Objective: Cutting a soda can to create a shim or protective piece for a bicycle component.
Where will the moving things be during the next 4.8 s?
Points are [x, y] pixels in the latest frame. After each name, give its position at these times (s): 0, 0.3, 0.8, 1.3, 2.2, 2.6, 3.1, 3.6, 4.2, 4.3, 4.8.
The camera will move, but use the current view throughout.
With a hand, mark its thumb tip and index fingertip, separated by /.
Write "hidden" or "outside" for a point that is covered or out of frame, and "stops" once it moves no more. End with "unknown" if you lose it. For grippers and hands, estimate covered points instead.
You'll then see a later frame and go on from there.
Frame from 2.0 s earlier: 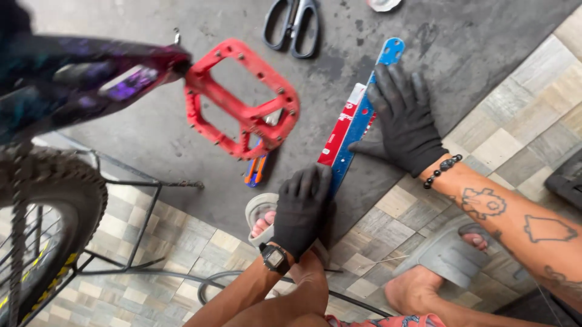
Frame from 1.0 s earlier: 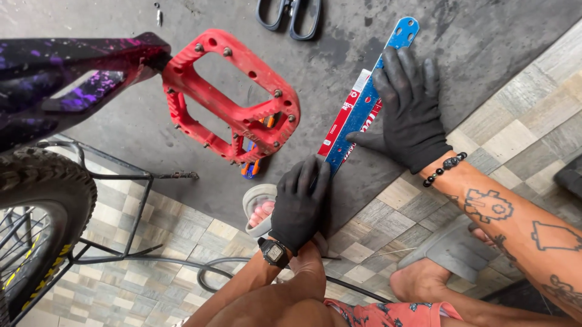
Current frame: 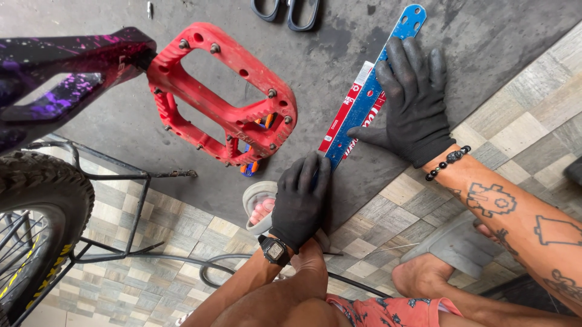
right hand: [353, 135]/[382, 64] [353, 134]/[381, 66] [353, 133]/[383, 66] [354, 132]/[377, 62] [355, 132]/[377, 63] [354, 133]/[390, 55] stops

